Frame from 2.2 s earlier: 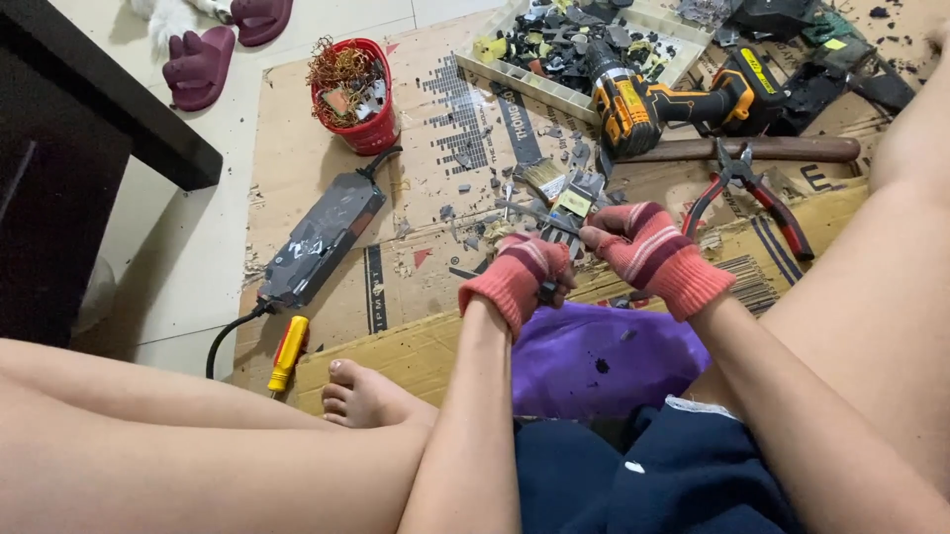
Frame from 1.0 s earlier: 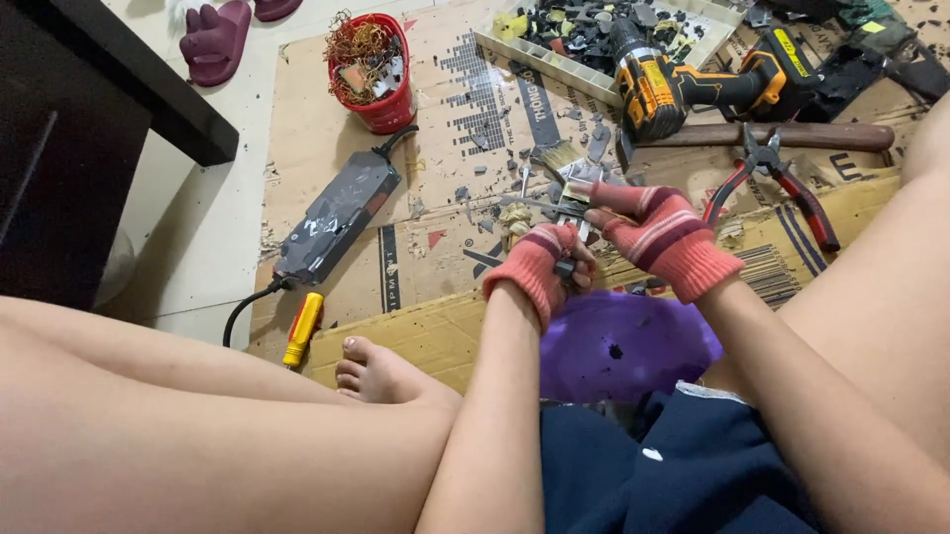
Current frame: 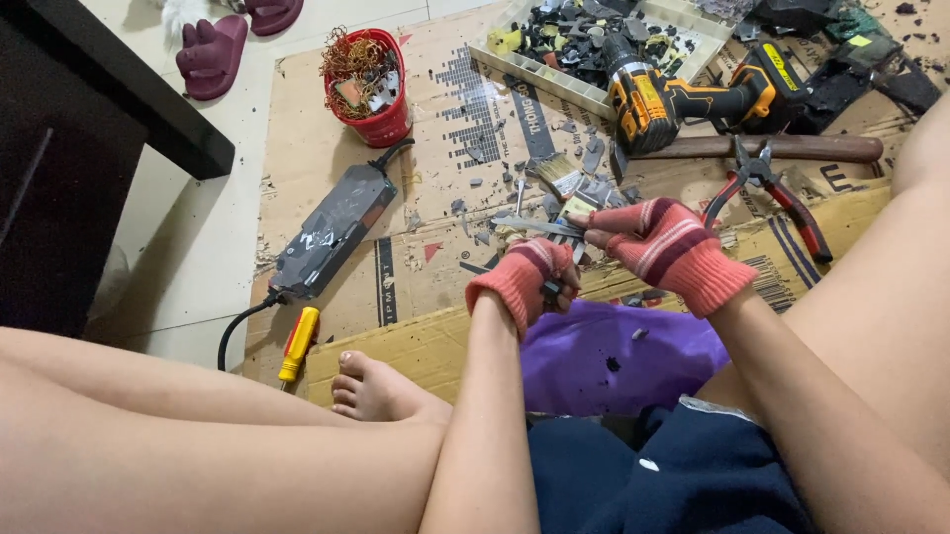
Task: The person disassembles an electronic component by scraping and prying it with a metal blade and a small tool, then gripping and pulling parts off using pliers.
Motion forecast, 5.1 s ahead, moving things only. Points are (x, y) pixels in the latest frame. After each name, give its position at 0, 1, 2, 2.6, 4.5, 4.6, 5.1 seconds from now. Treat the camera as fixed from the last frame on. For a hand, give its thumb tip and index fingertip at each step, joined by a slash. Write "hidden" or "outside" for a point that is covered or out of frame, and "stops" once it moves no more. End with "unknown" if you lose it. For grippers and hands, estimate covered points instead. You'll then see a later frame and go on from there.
small circuit board with components: (572, 230) (563, 242) (546, 186) (565, 192) hidden hidden hidden
yellow-handled knife: (555, 228) (588, 195) (569, 223) (580, 230) (561, 225) (558, 222) (580, 237)
left hand: (564, 271)/(571, 268) (567, 260)/(577, 257) (567, 244)/(575, 240) (558, 257)/(563, 250) unknown
right hand: (600, 244)/(587, 225) (608, 210)/(604, 189) (597, 234)/(594, 251) (605, 235)/(610, 262) (590, 231)/(592, 245) (584, 230)/(590, 247) (585, 272)/(602, 267)

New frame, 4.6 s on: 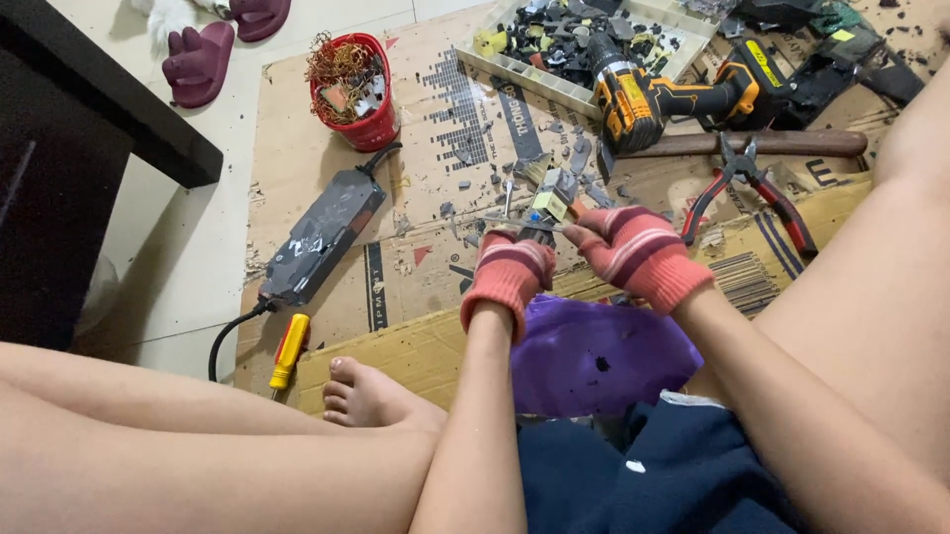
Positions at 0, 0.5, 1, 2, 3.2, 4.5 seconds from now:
yellow-handled knife: (543, 227) (566, 241) (556, 237) (549, 241) (568, 247) (557, 228)
right hand: (569, 234)/(576, 251) (572, 276)/(590, 271) (591, 244)/(606, 251) (583, 249)/(599, 242) (596, 269)/(615, 275) (606, 238)/(614, 243)

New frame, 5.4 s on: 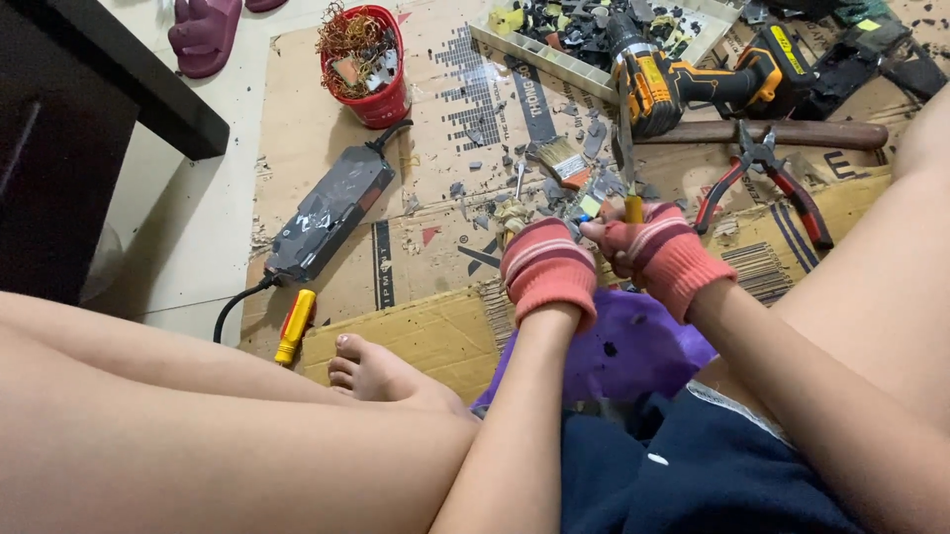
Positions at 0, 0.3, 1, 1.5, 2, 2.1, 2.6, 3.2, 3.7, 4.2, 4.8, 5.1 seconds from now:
yellow-handled knife: (628, 171) (626, 191) (597, 189) (625, 156) (601, 155) (601, 155) (599, 159) (601, 195) (622, 199) (614, 187) stops
red and black pliers: (762, 172) (762, 172) (762, 172) (762, 172) (762, 172) (762, 172) (762, 172) (762, 172) (762, 172) (750, 171) (586, 248) (585, 252)
right hand: (589, 226)/(600, 234) (595, 233)/(592, 230) (594, 223)/(600, 230) (592, 210)/(613, 225) (593, 205)/(605, 217) (591, 203)/(604, 216) (600, 210)/(601, 212) (594, 215)/(589, 201) (641, 213)/(659, 195) (667, 189)/(672, 185) (591, 268)/(583, 273) (588, 276)/(582, 283)

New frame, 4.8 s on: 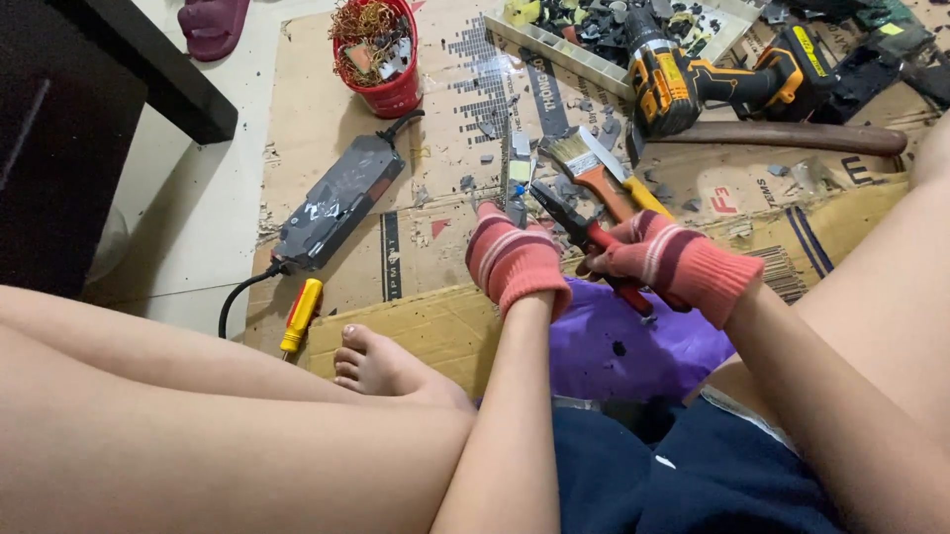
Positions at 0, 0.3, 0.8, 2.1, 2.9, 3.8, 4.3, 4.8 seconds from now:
red and black pliers: (598, 242) (597, 246) (605, 249) (617, 231) (669, 276) (668, 250) (657, 248) (651, 249)
right hand: (600, 263)/(592, 268) (597, 271)/(591, 278) (606, 273)/(603, 280) (623, 267)/(644, 272) (660, 308)/(691, 314) (659, 269)/(708, 280) (642, 264)/(678, 274) (641, 260)/(675, 287)

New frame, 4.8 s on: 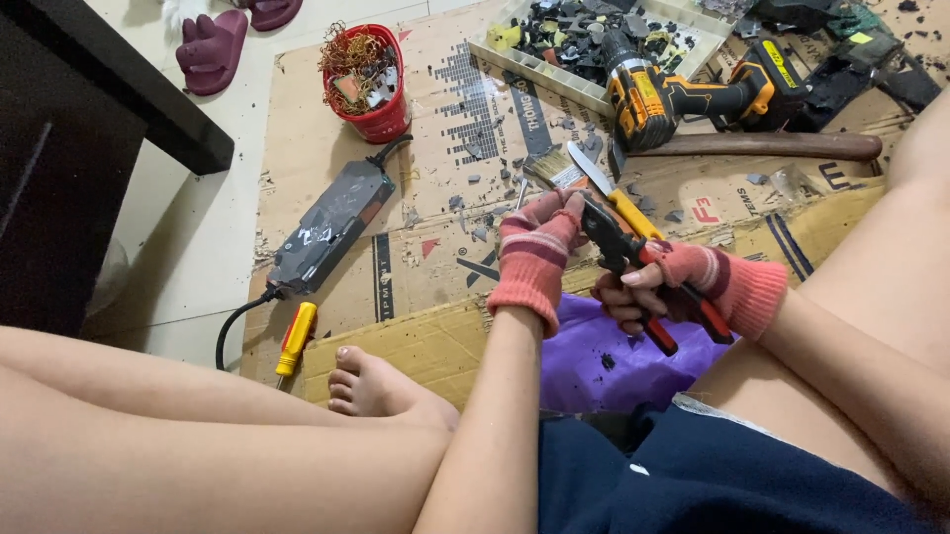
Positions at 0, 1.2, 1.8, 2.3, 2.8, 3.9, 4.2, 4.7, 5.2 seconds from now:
small circuit board with components: hidden (568, 220) (563, 223) (540, 224) (532, 230) (556, 235) (564, 235) (557, 230) (586, 226)
red and black pliers: (635, 264) (709, 199) (743, 228) stops
left hand: (573, 190)/(566, 185) (550, 218)/(544, 210) (535, 219)/(527, 214) (507, 218)/(498, 215) (487, 222)/(479, 221) (518, 234)/(506, 237) (530, 241)/(517, 244) (537, 242)/(522, 248) (549, 219)/(535, 230)
right hand: (626, 275)/(660, 301) (712, 220)/(724, 209) (597, 216)/(581, 232) (587, 217)/(576, 222) (437, 39)/(431, 54) (614, 244)/(616, 237) (598, 269)/(595, 272) (598, 272)/(591, 278) (599, 230)/(603, 250)

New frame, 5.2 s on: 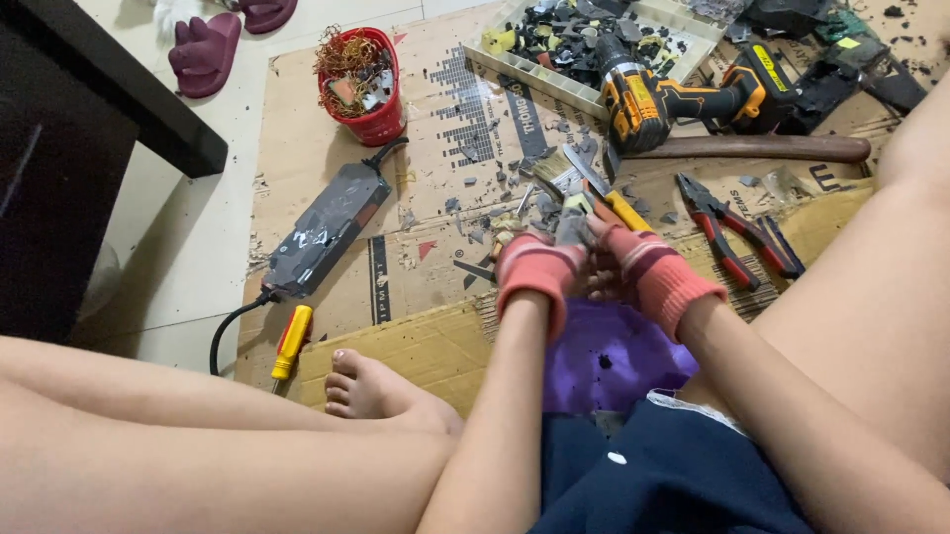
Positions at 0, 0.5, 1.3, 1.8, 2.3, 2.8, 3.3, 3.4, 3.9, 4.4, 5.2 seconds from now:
small circuit board with components: (572, 225) (573, 207) (492, 232) (522, 205) (532, 212) (548, 205) (547, 199) (546, 205) (537, 211) (529, 205) (528, 201)
yellow-handled knife: (609, 193) (609, 193) (609, 190) (618, 165) (553, 209) (580, 198) (545, 241) (536, 246) (527, 243) (519, 239) (600, 158)
left hand: (535, 219)/(522, 230) (533, 225)/(521, 240) (535, 243)/(529, 256) (531, 237)/(534, 249) (530, 240)/(533, 251) (534, 249)/(537, 261) (526, 252)/(529, 263) (522, 252)/(525, 263) (522, 253)/(526, 264) (529, 241)/(533, 252) (536, 233)/(539, 245)
right hand: (584, 229)/(589, 248) (586, 237)/(587, 235) (623, 218)/(628, 198) (629, 219)/(622, 199) (582, 227)/(581, 244) (602, 215)/(600, 243) (574, 254)/(560, 199) (563, 261)/(554, 209) (550, 255)/(549, 223) (565, 266)/(547, 236) (612, 190)/(613, 170)

